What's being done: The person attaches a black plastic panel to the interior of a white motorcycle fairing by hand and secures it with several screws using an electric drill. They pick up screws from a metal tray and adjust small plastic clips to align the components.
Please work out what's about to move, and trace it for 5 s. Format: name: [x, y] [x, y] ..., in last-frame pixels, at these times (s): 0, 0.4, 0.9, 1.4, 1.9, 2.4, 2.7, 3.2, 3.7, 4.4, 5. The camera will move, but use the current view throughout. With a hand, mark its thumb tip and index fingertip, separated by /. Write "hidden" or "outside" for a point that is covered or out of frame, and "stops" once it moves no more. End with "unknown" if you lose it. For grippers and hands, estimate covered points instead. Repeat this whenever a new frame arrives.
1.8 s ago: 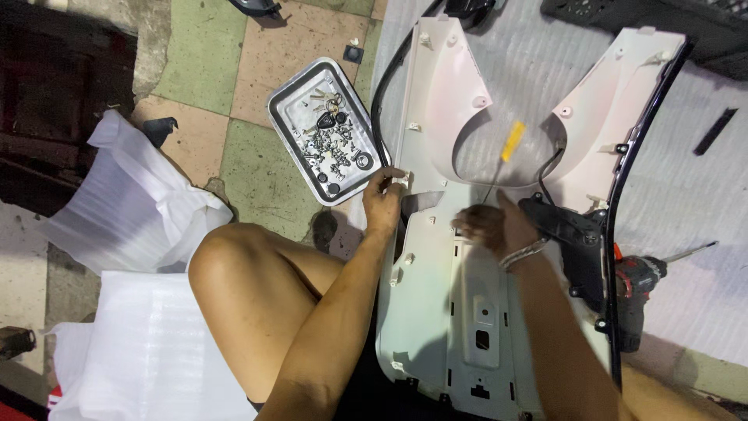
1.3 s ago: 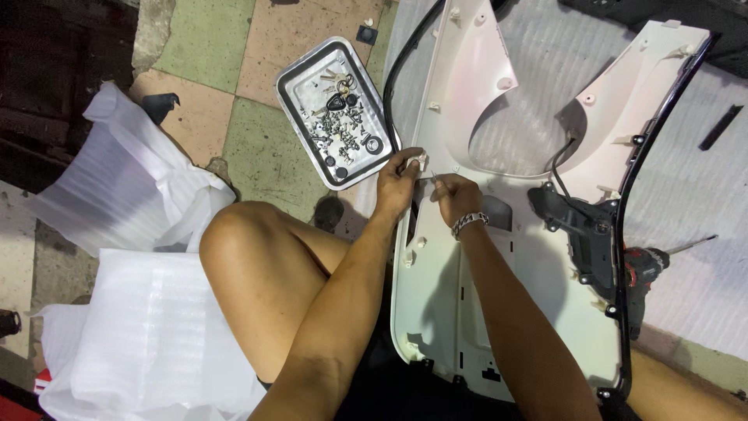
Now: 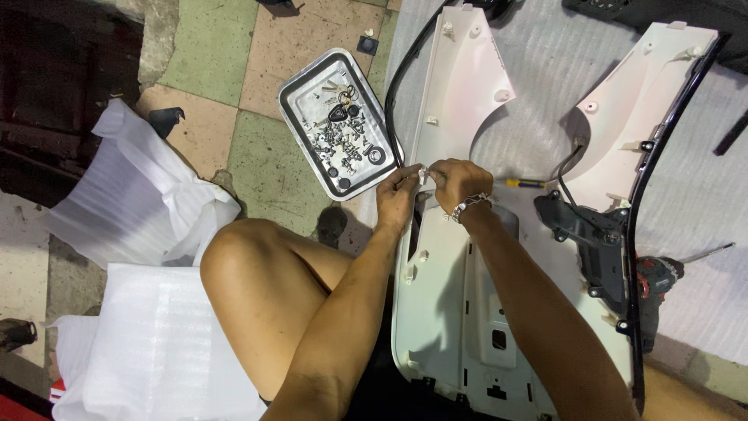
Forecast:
white motorcycle fairing: [503, 216] [508, 210] [510, 216] [515, 216] [535, 214] [556, 230] [553, 230] [528, 227] [611, 256] [615, 273] [606, 265]
yellow-handled screwdriver: [508, 182] [498, 194] [487, 204] [482, 194] [515, 246] [521, 310] [506, 318] [545, 318] outside [594, 346] [532, 270]
left hand: [415, 175]/[421, 167] [414, 181]/[421, 174] [417, 182]/[424, 178] [418, 183]/[424, 176] [423, 177]/[423, 173] [494, 187]/[497, 187] [665, 87]/[657, 58] [429, 197]/[418, 206] [516, 260]/[516, 268] [447, 188]/[419, 110] [444, 193]/[429, 108]
right hand: [434, 173]/[434, 172] [431, 183]/[427, 188] [423, 178]/[428, 186] [410, 192]/[414, 193] [449, 205]/[450, 198] [512, 228]/[502, 232] [520, 244]/[510, 241] [548, 244]/[534, 240] [583, 307]/[576, 288] [479, 224]/[475, 206] [454, 184]/[449, 162]

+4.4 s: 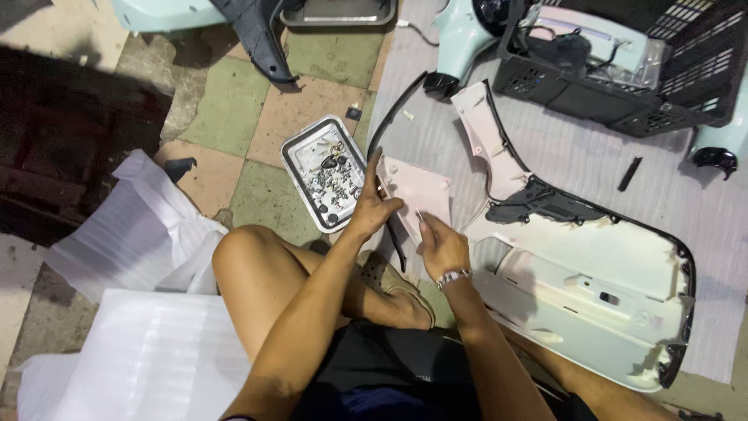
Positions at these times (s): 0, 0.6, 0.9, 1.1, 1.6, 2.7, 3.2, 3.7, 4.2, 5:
white motorcycle fairing: [520, 251] [510, 242] [513, 241] [514, 240] [518, 242] [534, 243] [542, 245] [542, 244] [550, 245] [567, 260]
yellow-handled screwdriver: [513, 302] [465, 253] [467, 248] [462, 244] hidden [471, 257] [453, 255] [454, 251] [465, 263] [482, 280]
left hand: [401, 203]/[379, 150] [399, 203]/[385, 146] [399, 202]/[386, 147] [397, 201]/[386, 148] [394, 204]/[387, 152] [382, 164]/[387, 169] [378, 195]/[371, 190] [379, 188]/[380, 182] [425, 204]/[432, 201] [465, 211]/[460, 210]
right hand: [425, 224]/[422, 214] [405, 194]/[401, 181] [407, 194]/[402, 183] [403, 188]/[402, 189] [398, 177]/[393, 194] [392, 222]/[401, 206] [396, 225]/[394, 216] [397, 228]/[393, 217] [408, 232]/[414, 229] [452, 246]/[445, 240]

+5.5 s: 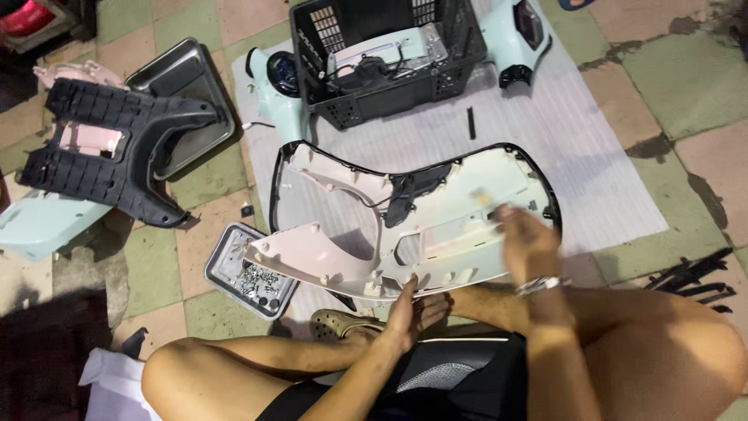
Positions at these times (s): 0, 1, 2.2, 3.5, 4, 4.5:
white motorcycle fairing: [421, 234] [395, 249] [359, 232] [361, 239] stops
long black plastic trim panel: [273, 205] [273, 205] [276, 223] [287, 244] [284, 250] [279, 252]
left hand: [413, 280]/[431, 286] [326, 315]/[336, 314] [322, 266]/[314, 277] [307, 305]/[322, 313] [308, 301]/[322, 311] [305, 300]/[317, 312]
right hand: [507, 211]/[499, 216] [517, 209]/[515, 196] [355, 355]/[346, 314] [335, 362]/[340, 329] [321, 358]/[342, 332] [321, 357]/[343, 333]

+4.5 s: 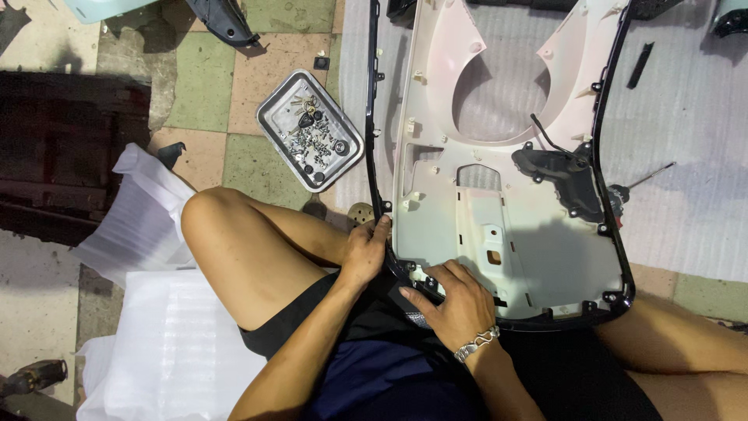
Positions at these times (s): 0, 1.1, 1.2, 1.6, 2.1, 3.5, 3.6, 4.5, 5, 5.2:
long black plastic trim panel: [370, 152] [397, 147] [396, 146] [397, 145] [397, 146] [397, 166] stops
red and black electric drill: [617, 199] [617, 199] [617, 199] [617, 199] [617, 199] [625, 231] [623, 218] [513, 260] [532, 283] [540, 292]
left hand: [386, 217]/[389, 232] [421, 284]/[431, 262] [421, 285]/[432, 262] [420, 285]/[430, 260] [422, 282]/[428, 260] [365, 203]/[366, 205] [354, 210]/[353, 208] [318, 168]/[318, 166] [317, 164]/[314, 165] [319, 147]/[315, 148]
right hand: [404, 292]/[429, 273] [427, 293]/[460, 275] [428, 293]/[463, 277] [426, 290]/[461, 275] [428, 285]/[459, 276] [599, 251]/[611, 247] [597, 242]/[617, 237] [458, 283]/[458, 272] [465, 304]/[470, 287] [468, 305]/[477, 286]

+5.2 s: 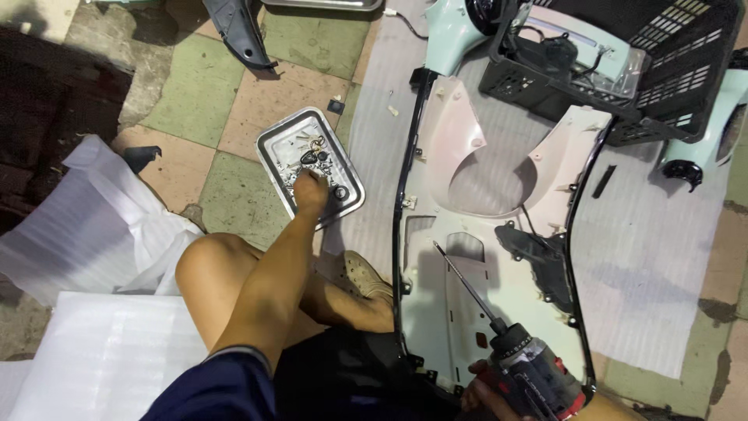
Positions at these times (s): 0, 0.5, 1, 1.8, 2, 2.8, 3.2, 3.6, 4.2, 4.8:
white motorcycle fairing: [479, 243] [479, 243] [479, 243] [487, 239] [487, 238] [489, 245] [489, 242] [489, 242] [490, 245] [497, 255]
red and black electric drill: [535, 374] outside outside outside outside outside outside outside outside [518, 331]
small metal screw: hidden [424, 277] [434, 297] [456, 298] [451, 309] [432, 353] [430, 353] [432, 355] [431, 355] hidden
left hand: [319, 178]/[313, 177] [410, 273]/[424, 272] [429, 293]/[438, 291] [405, 374]/[429, 342] [411, 373]/[430, 346] [424, 379]/[432, 347] [423, 381]/[431, 347] [421, 381]/[431, 348] [421, 380]/[431, 348] [430, 379]/[445, 323]
right hand: [472, 382]/[479, 361] [470, 398]/[475, 376] [493, 416]/[492, 393] outside/[512, 420] outside outside outside outside outside [537, 383]/[541, 327]

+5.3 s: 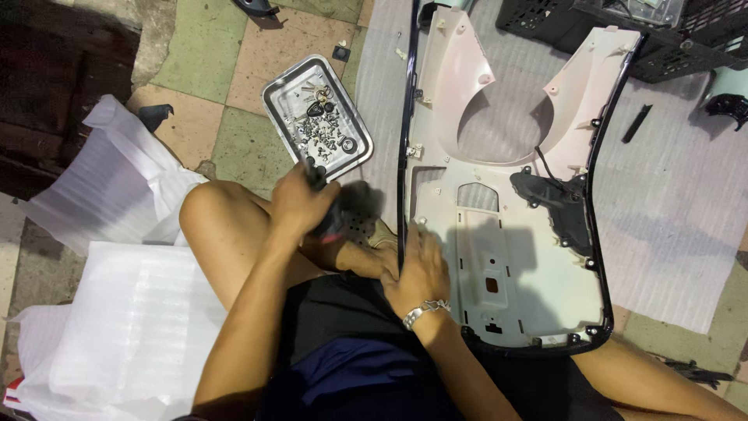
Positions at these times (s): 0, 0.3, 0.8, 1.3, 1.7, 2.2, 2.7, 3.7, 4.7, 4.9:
white motorcycle fairing: [493, 196] [497, 191] [495, 192] [492, 199] [490, 199] [499, 199] [501, 207] [548, 245] [538, 235] [531, 232]
long black plastic trim panel: [402, 173] [404, 166] [406, 164] [409, 167] [407, 169] [409, 169] [405, 180] [453, 249] [452, 275] [454, 278]
red and black electric drill: [330, 213] [370, 186] [377, 194] [377, 194] [377, 194] [377, 194] [377, 194] [377, 194] hidden hidden
left hand: [338, 185]/[318, 178] [378, 168]/[357, 154] [396, 217]/[394, 187] [414, 213]/[399, 225] [413, 223]/[393, 229] [418, 232]/[401, 232] [418, 229]/[399, 238] [482, 262]/[461, 241] [389, 246]/[410, 222] [389, 248]/[406, 230]
right hand: [386, 272]/[413, 219] [396, 273]/[411, 253] [402, 268]/[428, 235] [399, 242]/[420, 237] [399, 245]/[414, 248] [395, 259]/[415, 239] [401, 271]/[423, 255] [513, 304]/[545, 255] [398, 256]/[428, 216] [394, 258]/[434, 205]

